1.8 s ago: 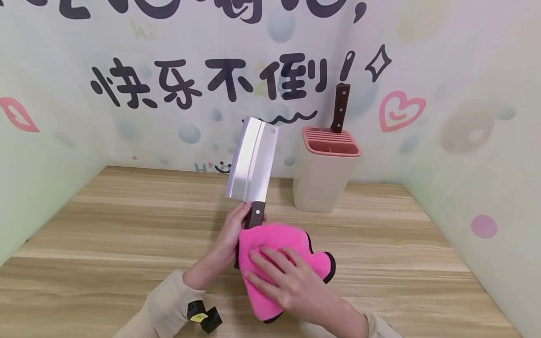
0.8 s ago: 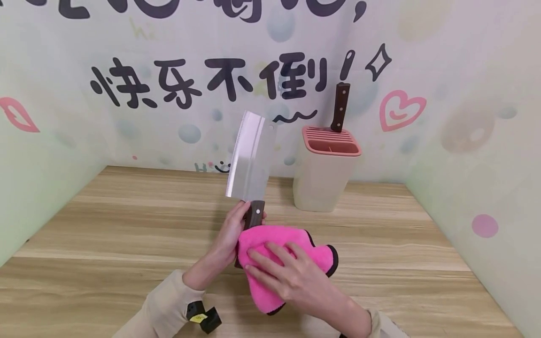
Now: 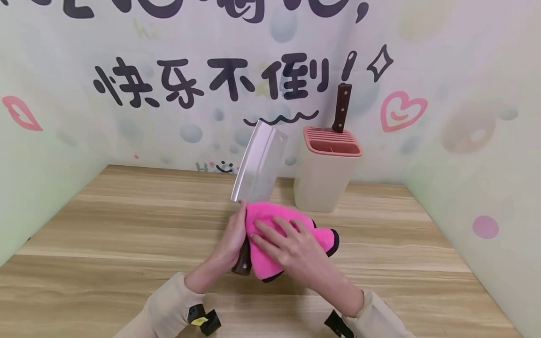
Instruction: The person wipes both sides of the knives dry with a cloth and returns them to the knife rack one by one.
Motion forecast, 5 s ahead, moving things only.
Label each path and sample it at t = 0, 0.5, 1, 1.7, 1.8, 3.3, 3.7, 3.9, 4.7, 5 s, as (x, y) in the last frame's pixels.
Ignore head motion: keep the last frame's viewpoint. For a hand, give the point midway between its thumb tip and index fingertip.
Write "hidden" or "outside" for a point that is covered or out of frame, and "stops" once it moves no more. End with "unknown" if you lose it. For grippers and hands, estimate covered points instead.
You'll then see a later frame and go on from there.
pink cloth with black trim: (285, 238) (289, 228) (288, 231) (283, 251) (280, 258) (285, 256) (287, 242) (287, 238) (287, 246) (285, 258)
right hand: (259, 237) (266, 226) (268, 228) (259, 254) (257, 261) (259, 261) (263, 243) (264, 239) (263, 248) (262, 264)

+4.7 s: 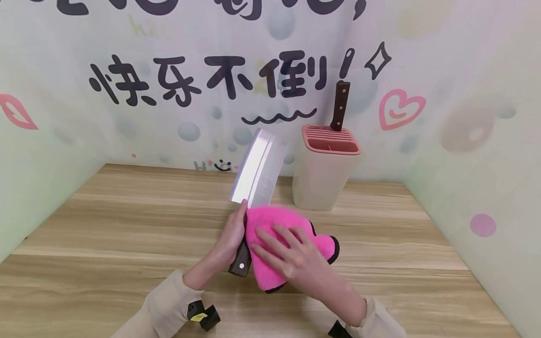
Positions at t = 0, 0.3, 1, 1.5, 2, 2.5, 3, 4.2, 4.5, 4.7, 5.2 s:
steel cleaver with dark wooden handle: (256, 190) (255, 187) (254, 186) (257, 187) (261, 191) (266, 197) (266, 203) (267, 212) stops
pink cloth with black trim: (285, 245) (283, 257) (281, 272) (287, 259) (295, 244) (296, 227) (304, 214) (309, 201) (301, 213) (293, 220) (288, 227)
left hand: (254, 206) (255, 206) (257, 205) (256, 209) (260, 210) (265, 217) (271, 233) (268, 246) (268, 247) (265, 247) (262, 249)
right hand: (261, 247) (260, 263) (258, 286) (265, 271) (272, 247) (275, 229) (283, 215) (288, 202) (277, 214) (270, 221) (263, 228)

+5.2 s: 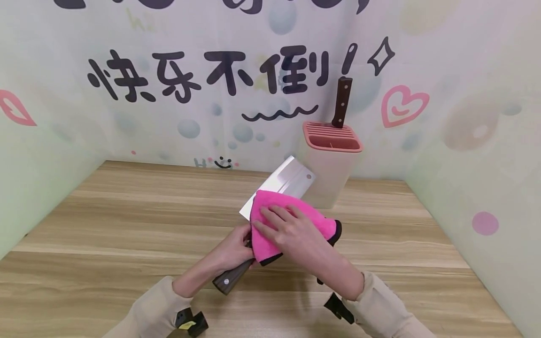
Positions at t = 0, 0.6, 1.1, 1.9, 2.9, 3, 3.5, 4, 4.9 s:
steel cleaver with dark wooden handle: (268, 209) (269, 213) (269, 216) (269, 217) (269, 215) (268, 214) (266, 216) (262, 217) (254, 211)
pink cloth with black trim: (288, 225) (300, 207) (313, 192) (315, 189) (299, 208) (300, 209) (316, 201) (328, 202) (344, 239)
left hand: (262, 247) (267, 253) (265, 255) (266, 257) (267, 254) (265, 254) (263, 257) (255, 258) (247, 250)
right hand: (264, 227) (278, 209) (296, 193) (295, 187) (274, 214) (276, 215) (293, 204) (311, 201) (328, 237)

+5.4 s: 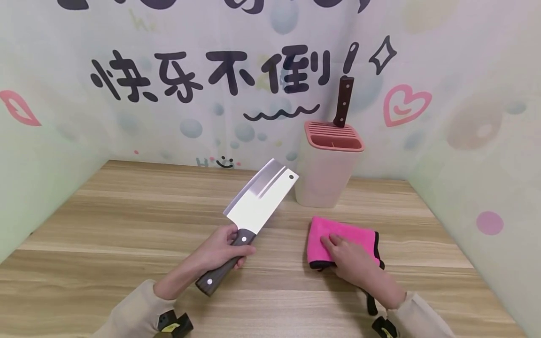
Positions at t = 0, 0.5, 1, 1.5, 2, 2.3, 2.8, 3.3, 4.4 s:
steel cleaver with dark wooden handle: (254, 207) (259, 204) (273, 206) (278, 212) (275, 207) (276, 201) (281, 190) (281, 160) hidden
left hand: (250, 247) (255, 243) (273, 246) (276, 240) (272, 228) (277, 201) (292, 186) (296, 141) unknown
right hand: (325, 252) (307, 250) (272, 226) (268, 218) (275, 209) (278, 202) (280, 191) (330, 158) unknown

